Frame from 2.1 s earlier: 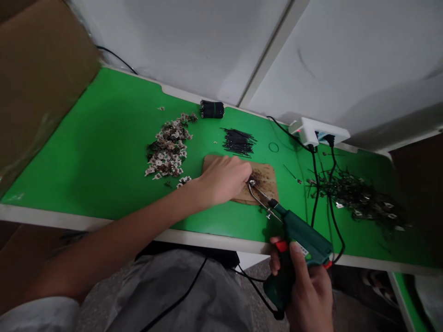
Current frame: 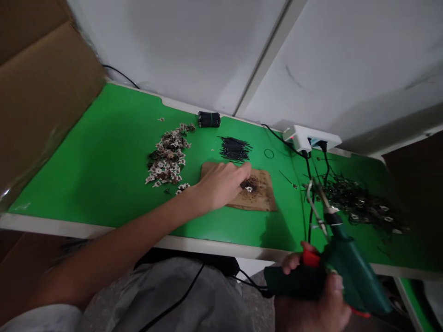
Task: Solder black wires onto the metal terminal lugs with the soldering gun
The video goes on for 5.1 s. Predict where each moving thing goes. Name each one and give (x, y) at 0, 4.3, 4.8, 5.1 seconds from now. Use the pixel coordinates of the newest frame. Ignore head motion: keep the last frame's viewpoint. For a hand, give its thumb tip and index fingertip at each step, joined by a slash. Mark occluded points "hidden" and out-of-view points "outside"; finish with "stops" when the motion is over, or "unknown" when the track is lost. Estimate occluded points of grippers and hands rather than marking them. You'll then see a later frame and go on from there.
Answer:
left hand: (235, 184)/(243, 178) (197, 144)/(194, 139) (195, 152)/(198, 151) (197, 151)/(197, 153)

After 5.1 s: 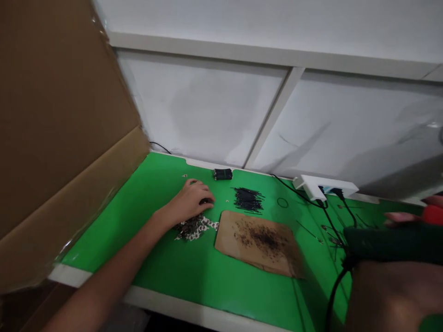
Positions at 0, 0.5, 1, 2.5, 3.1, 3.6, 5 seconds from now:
green soldering gun: hidden (437, 216) (422, 215) (416, 214) outside hidden outside
metal terminal lug: hidden hidden (238, 213) (268, 241) stops
left hand: (213, 204)/(212, 206) (216, 201)/(212, 204) (244, 212)/(238, 216) (250, 201)/(246, 201) (251, 202)/(246, 205) (251, 230)/(249, 231) (254, 232)/(250, 235)

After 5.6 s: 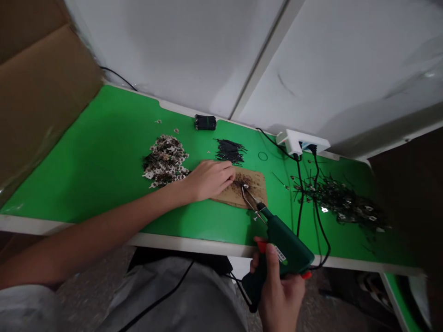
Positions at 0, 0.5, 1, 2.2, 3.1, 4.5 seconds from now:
right hand: (268, 243)/(257, 250) (270, 242)/(259, 243) (271, 241)/(260, 244) (271, 242)/(266, 245) (272, 239)/(264, 246) (279, 247)/(275, 250)

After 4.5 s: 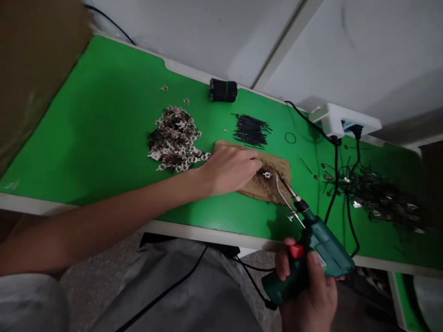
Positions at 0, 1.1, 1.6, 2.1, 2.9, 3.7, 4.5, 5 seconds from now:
green soldering gun: (320, 247) (420, 256) outside outside (372, 91) (424, 101) (424, 92) outside
metal terminal lug: (267, 174) (330, 179) hidden hidden hidden hidden hidden hidden
short black wire: (261, 172) (324, 174) hidden hidden hidden hidden hidden hidden
left hand: (249, 168)/(247, 171) (322, 170)/(306, 173) (271, 136)/(272, 127) (246, 141)/(256, 124) (247, 143)/(254, 127) (249, 148)/(256, 140) (241, 143)/(245, 145) (239, 136)/(242, 140)
right hand: (309, 249)/(300, 249) (417, 262)/(378, 233) (422, 262)/(440, 251) outside (381, 82)/(356, 100) (420, 99)/(381, 111) (422, 91)/(371, 103) (433, 92)/(382, 104)

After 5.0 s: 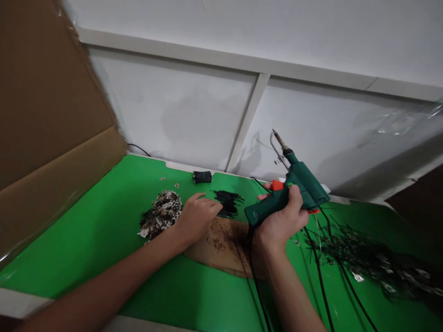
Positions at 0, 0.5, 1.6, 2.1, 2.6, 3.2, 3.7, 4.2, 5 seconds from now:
green soldering gun: (301, 183) (306, 184) (301, 183) (296, 183) (292, 183) (290, 183) (288, 182) (289, 182) (303, 184)
metal terminal lug: hidden hidden hidden hidden hidden (204, 198) (210, 204) (215, 208) (242, 242)
left hand: (214, 208)/(218, 211) (221, 208)/(227, 208) (198, 193)/(198, 195) (183, 207)/(181, 209) (183, 205)/(183, 210) (202, 197)/(201, 199) (211, 202)/(206, 199) (216, 206)/(207, 210) (245, 242)/(239, 240)
right hand: (295, 185)/(283, 188) (301, 187)/(290, 189) (297, 188)/(287, 190) (293, 187)/(283, 189) (290, 186)/(281, 188) (286, 186)/(278, 187) (285, 186)/(277, 188) (285, 186)/(276, 188) (300, 186)/(287, 187)

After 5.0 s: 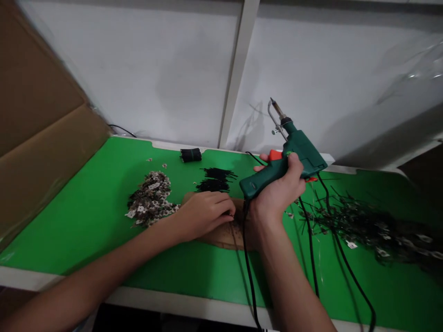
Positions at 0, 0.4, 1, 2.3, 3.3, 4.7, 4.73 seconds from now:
green soldering gun: (299, 151) (298, 150) (294, 151) (290, 152) stops
left hand: (234, 217)/(230, 215) (234, 222)/(229, 213) (231, 231)/(234, 221) (231, 241)/(234, 223) (232, 241)/(235, 220) (218, 205)/(213, 209) (218, 205)/(213, 209)
right hand: (295, 154)/(280, 156) (295, 153)/(277, 154) (290, 153)/(275, 156) (287, 154)/(274, 156) stops

